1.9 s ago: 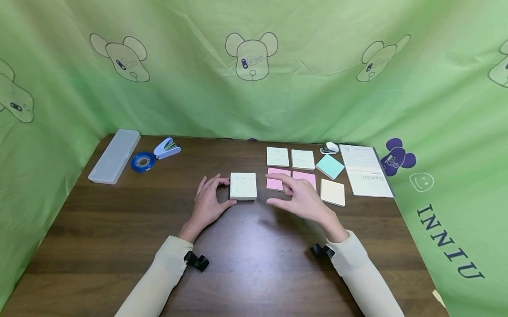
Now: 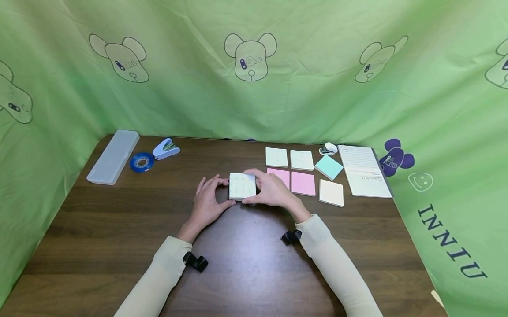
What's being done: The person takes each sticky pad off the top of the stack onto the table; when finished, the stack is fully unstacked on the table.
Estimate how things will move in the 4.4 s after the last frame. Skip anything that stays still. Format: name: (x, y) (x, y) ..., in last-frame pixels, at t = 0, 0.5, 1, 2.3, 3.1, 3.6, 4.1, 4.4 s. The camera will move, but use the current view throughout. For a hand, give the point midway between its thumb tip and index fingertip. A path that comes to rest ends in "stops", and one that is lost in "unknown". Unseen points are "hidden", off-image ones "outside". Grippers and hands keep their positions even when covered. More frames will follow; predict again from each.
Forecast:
white sticky pad: (242, 186) (243, 185) (248, 184) (271, 197) (277, 206) (276, 207) stops
right hand: (246, 188) (247, 188) (250, 186) (275, 200) (280, 208) stops

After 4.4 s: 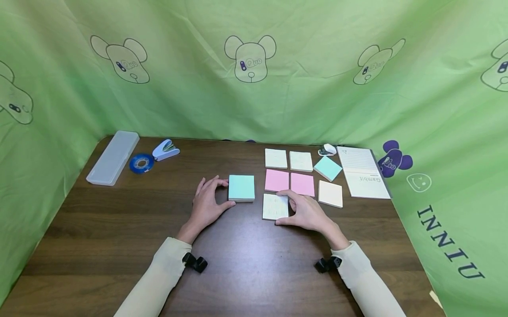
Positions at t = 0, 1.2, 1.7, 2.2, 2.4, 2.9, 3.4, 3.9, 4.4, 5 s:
right hand: (280, 211) (272, 194) (263, 188) (251, 189) (248, 189) (245, 189) (245, 189) (245, 189) (246, 189) (252, 188)

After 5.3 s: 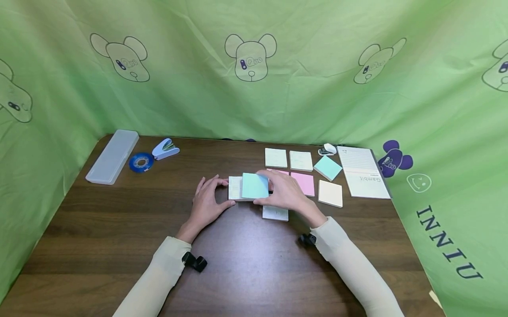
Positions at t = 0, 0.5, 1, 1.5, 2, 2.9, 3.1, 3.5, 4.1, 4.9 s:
teal sticky pad: (256, 186) (266, 189) (281, 194) (293, 201) (301, 205) (303, 209) (302, 209) (303, 210) (296, 212) (296, 212)
right hand: (258, 189) (269, 191) (284, 198) (297, 204) (306, 208) (308, 214) (309, 214) (309, 214) (304, 213) (284, 195)

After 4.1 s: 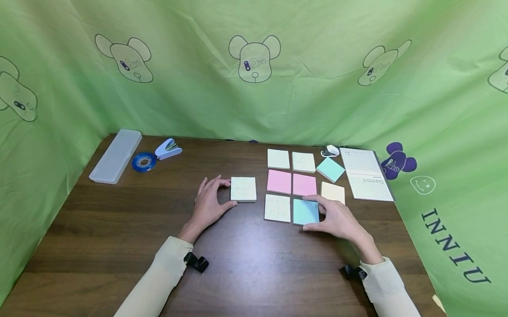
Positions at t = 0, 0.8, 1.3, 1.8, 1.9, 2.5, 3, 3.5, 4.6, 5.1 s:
white sticky pad: (244, 188) (244, 188) (244, 188) (244, 188) (244, 188) (244, 188) (243, 189) (245, 188) (254, 164) (255, 160)
right hand: (307, 215) (286, 197) (269, 187) (260, 184) (256, 185) (250, 190) (250, 190) (252, 189) (261, 166) (262, 161)

